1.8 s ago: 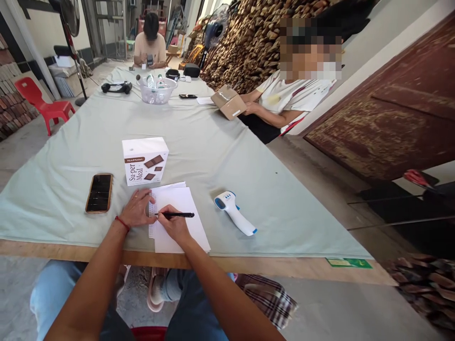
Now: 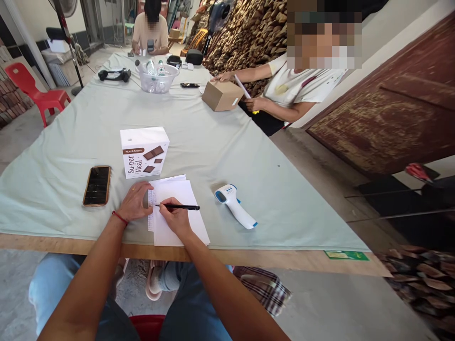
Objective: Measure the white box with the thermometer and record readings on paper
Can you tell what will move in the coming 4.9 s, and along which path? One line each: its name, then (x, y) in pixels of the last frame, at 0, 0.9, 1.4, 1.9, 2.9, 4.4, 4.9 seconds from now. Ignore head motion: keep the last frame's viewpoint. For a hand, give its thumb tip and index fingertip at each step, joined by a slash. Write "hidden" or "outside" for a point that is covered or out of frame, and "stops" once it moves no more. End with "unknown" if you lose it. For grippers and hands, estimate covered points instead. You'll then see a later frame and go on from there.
black pen: (178, 207) (177, 206) (177, 208) (177, 207) (178, 206) (181, 240) (188, 244)
white sheet of paper: (181, 213) (181, 213) (181, 213) (181, 213) (181, 213) (181, 213) (180, 202)
left hand: (149, 206)/(154, 190) (147, 200)/(153, 193) (151, 201)/(153, 194) (152, 202)/(153, 194) (152, 202)/(153, 194) (143, 198)/(149, 189) (137, 190)/(143, 181)
right hand: (161, 205)/(162, 206) (160, 205)/(161, 207) (159, 206)/(160, 208) (160, 206)/(160, 208) (161, 206)/(162, 208) (165, 240)/(164, 220) (174, 230)/(167, 229)

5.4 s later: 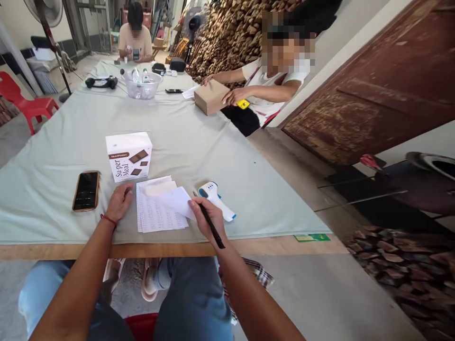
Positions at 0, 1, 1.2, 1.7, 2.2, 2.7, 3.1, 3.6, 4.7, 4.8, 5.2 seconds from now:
black pen: (208, 221) (211, 192) (213, 193) (208, 195) (201, 208) (208, 229) (176, 213) (168, 204) stops
white and blue infrared thermometer: (217, 201) (217, 201) (217, 201) (217, 201) (217, 201) (217, 201) (217, 201) (217, 201) (213, 195) (213, 195) (192, 186)
white sheet of paper: (174, 200) (175, 184) (176, 183) (174, 185) (168, 193) (165, 212) (173, 208) stops
left hand: (130, 191)/(134, 187) (136, 211)/(149, 210) (145, 210)/(156, 208) (144, 205)/(147, 196) (128, 196)/(128, 186) (131, 194)/(135, 187) (147, 223)/(145, 191) (149, 229)/(146, 194) (150, 221)/(145, 194) (144, 205)/(139, 192) (136, 199)/(130, 191)
right hand: (190, 202)/(186, 206) (186, 174)/(186, 181) (186, 174)/(185, 180) (183, 178)/(180, 182) (179, 188)/(177, 193) (178, 209)/(170, 205) (170, 200)/(161, 194) (192, 193)/(186, 185) (208, 199)/(215, 194) (207, 198)/(213, 193) (184, 191)/(189, 181)

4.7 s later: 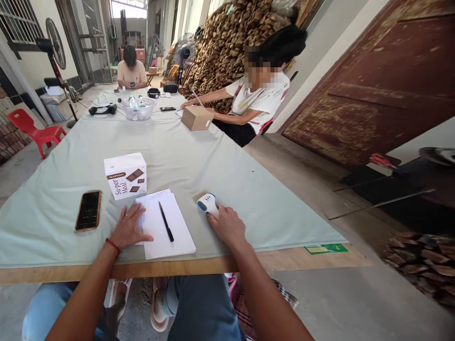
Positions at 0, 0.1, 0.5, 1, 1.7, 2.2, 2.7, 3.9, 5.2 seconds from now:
white and blue infrared thermometer: (213, 210) (212, 210) (190, 203) (148, 218) (143, 214) (140, 214) (141, 214) (159, 219) (202, 202)
white Super Meal box: (126, 176) (126, 176) (126, 176) (126, 178) (131, 190) (132, 190) (132, 191) (131, 191) (127, 173)
left hand: (152, 239)/(146, 212) (145, 223)/(140, 210) (137, 218)/(132, 209) (128, 191)/(120, 176) (123, 198)/(124, 195) (127, 200)/(120, 192) (128, 199)/(124, 195) (128, 205)/(123, 198) (135, 210)/(136, 206)
right hand: (210, 215)/(216, 209) (208, 213)/(215, 208) (183, 208)/(188, 197) (146, 223)/(150, 226) (140, 218)/(145, 227) (137, 220)/(138, 223) (136, 219)/(138, 225) (152, 219)/(152, 228) (202, 205)/(206, 199)

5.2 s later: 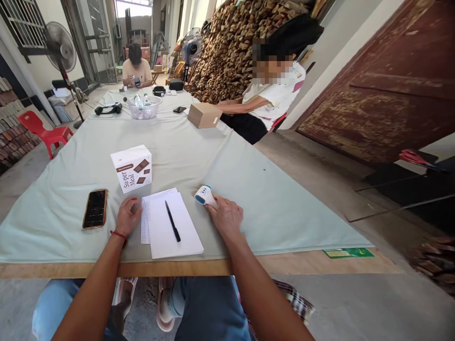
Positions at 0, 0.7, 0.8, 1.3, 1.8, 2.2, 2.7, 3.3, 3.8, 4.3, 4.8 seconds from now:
black pen: (173, 221) (175, 213) (170, 208) (178, 216) (180, 218) (181, 216) (174, 217) stops
left hand: (140, 208)/(141, 204) (156, 237)/(150, 206) (156, 236)/(150, 206) (159, 230)/(154, 208) (158, 224)/(154, 208) stops
right hand: (210, 204)/(214, 198) (176, 211)/(167, 204) (173, 208)/(167, 199) (163, 212)/(166, 214) (163, 217)/(163, 216) (163, 216)/(163, 216) (159, 219)/(159, 219) stops

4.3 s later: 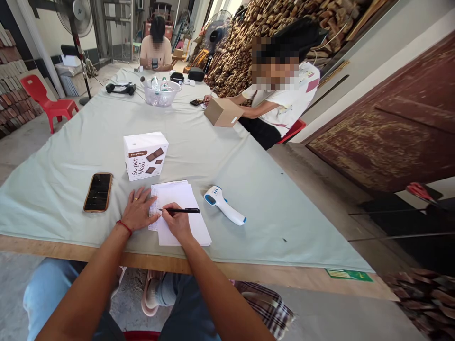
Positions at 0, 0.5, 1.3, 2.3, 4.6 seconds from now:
white and blue infrared thermometer: (223, 205) (223, 205) (223, 205) (223, 205) (210, 196)
left hand: (158, 215)/(157, 199) (158, 215)/(157, 199) (158, 214)/(157, 199) (158, 215)/(157, 199) (141, 171)/(129, 159)
right hand: (163, 209)/(162, 211) (162, 209)/(162, 211) (162, 210)/(163, 212) (163, 211)/(164, 212) (212, 204)/(214, 195)

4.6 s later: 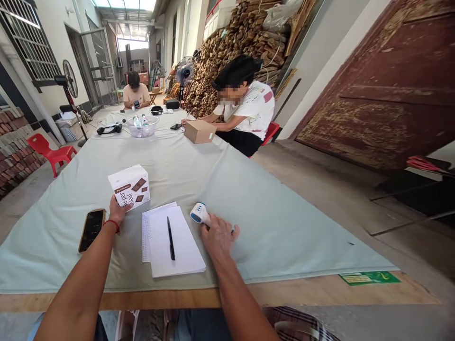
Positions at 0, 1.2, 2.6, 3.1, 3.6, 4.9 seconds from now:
white and blue infrared thermometer: (203, 218) (146, 224) (150, 224) (195, 213) (209, 217) (213, 219)
white Super Meal box: (130, 189) (137, 198) (138, 197) hidden hidden (131, 190)
left hand: (135, 203)/(123, 194) (127, 211)/(127, 204) (134, 214)/(126, 204) unknown
right hand: (208, 226)/(209, 216) (140, 227)/(143, 233) (144, 224)/(147, 230) (185, 217)/(187, 225) (198, 217)/(199, 224) (204, 224)/(205, 217)

